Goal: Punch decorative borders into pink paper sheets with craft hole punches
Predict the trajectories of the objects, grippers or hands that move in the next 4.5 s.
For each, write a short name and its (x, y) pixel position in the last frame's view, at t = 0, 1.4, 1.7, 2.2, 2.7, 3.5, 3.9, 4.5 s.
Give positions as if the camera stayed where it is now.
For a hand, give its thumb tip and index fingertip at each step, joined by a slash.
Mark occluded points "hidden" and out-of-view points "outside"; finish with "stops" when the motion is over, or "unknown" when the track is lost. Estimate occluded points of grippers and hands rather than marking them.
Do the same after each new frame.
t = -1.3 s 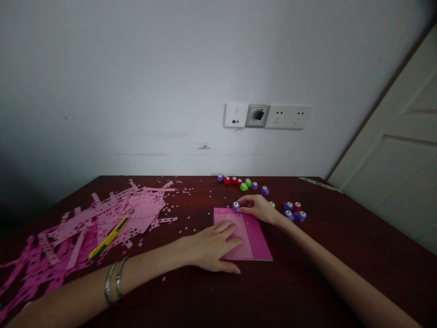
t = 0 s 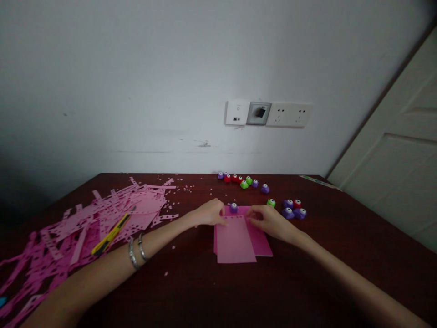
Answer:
light pink paper sheet: (235, 238) (247, 238) (244, 233) (248, 229) (247, 228) (248, 224) (248, 223) (249, 227)
left hand: (228, 226)/(222, 219) (230, 216)/(229, 218) (226, 213)/(226, 218) (226, 213)/(226, 216) (227, 210)/(226, 214) (229, 207)/(226, 210) (228, 203)/(225, 206) (230, 202)/(224, 211)
right hand: (252, 219)/(248, 222) (243, 216)/(242, 221) (247, 215)/(247, 218) (248, 212)/(247, 216) (250, 211)/(248, 214) (250, 208)/(248, 210) (249, 205)/(249, 208) (234, 198)/(241, 209)

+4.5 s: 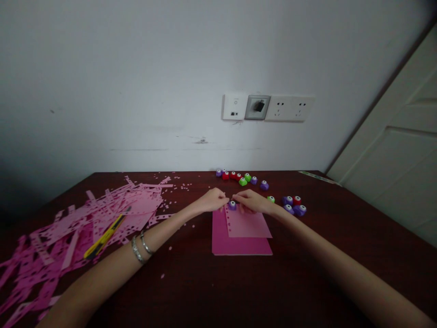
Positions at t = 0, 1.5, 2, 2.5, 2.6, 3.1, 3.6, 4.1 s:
purple craft punch: (232, 205) (232, 207) (234, 208) (232, 208) (233, 208) (231, 206) (234, 202) (248, 197)
left hand: (229, 200)/(223, 210) (233, 204)/(225, 214) (228, 208)/(227, 215) (232, 200)/(228, 208) (232, 202)/(228, 205) (246, 254)/(241, 231) (242, 252)/(240, 233) (240, 252)/(236, 233)

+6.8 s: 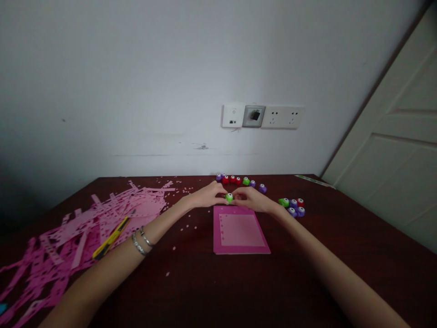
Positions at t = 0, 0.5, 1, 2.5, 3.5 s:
green craft punch: (229, 198) (228, 208) stops
left hand: (230, 203)/(230, 200) (228, 212)/(228, 208) (229, 213)/(228, 203) (218, 213)/(217, 216) (218, 209)/(218, 211)
right hand: (232, 202)/(232, 203) (232, 211)/(230, 209) (234, 212)/(232, 207) (244, 213)/(245, 215) (245, 209)/(245, 212)

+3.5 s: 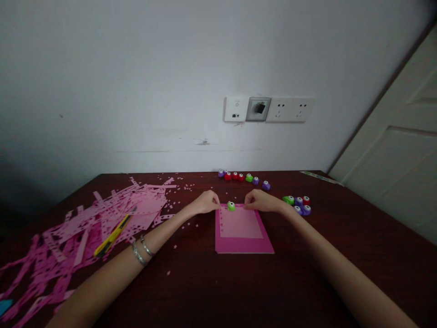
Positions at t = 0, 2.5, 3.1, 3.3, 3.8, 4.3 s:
green craft punch: (231, 207) (231, 208) (231, 206) (230, 205) (231, 206) (241, 199)
left hand: (220, 207)/(220, 208) (229, 207)/(225, 213) (228, 206)/(221, 209) (233, 224)/(229, 213) (246, 252)/(236, 223) (248, 259)/(237, 228)
right hand: (248, 207)/(247, 210) (232, 205)/(240, 213) (235, 205)/(234, 204) (233, 208)/(229, 202) (233, 208)/(230, 206) (242, 200)/(244, 199)

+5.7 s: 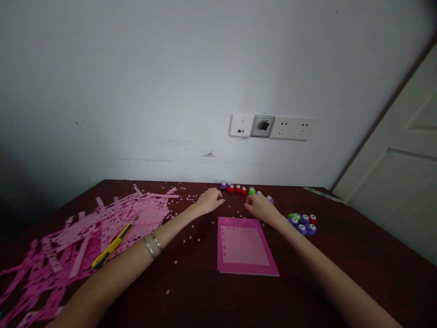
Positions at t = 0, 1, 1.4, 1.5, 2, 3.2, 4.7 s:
red craft punch: (231, 189) (233, 189) (232, 189) (232, 188) (237, 196) (235, 220) (235, 220)
left hand: (225, 200)/(222, 201) (237, 190)/(230, 189) (234, 191)/(229, 188) (234, 191)/(228, 189) (237, 201)/(234, 201) (230, 224)/(226, 224) (221, 232)/(219, 232)
right hand: (247, 204)/(249, 207) (244, 204)/(245, 206) (244, 204)/(245, 206) (244, 202)/(244, 204) (240, 201)/(236, 196) (239, 224)/(236, 220) (252, 229)/(252, 231)

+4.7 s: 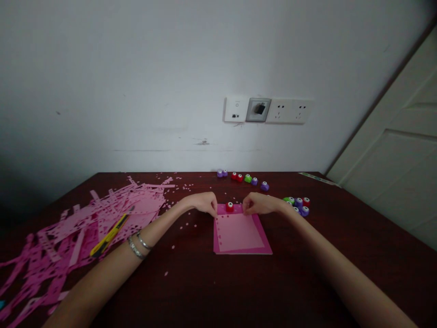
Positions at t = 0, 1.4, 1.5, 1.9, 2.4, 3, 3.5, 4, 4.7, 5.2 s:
light pink paper sheet: (239, 231) (236, 226) stops
left hand: (217, 217)/(215, 218) (215, 211)/(213, 212) (215, 211)/(213, 212) (214, 209)/(213, 210) (214, 208)/(212, 209) (224, 207)/(220, 204) (224, 222)/(220, 208) (224, 223)/(219, 210) (229, 198)/(220, 207) (232, 203)/(224, 215)
right hand: (246, 213)/(247, 216) (246, 210)/(245, 214) (246, 210)/(245, 213) (245, 208)/(243, 211) (245, 206)/(243, 209) (237, 200)/(238, 201) (241, 213)/(242, 206) (240, 211)/(242, 204) (231, 198)/(243, 211) (231, 200)/(242, 215)

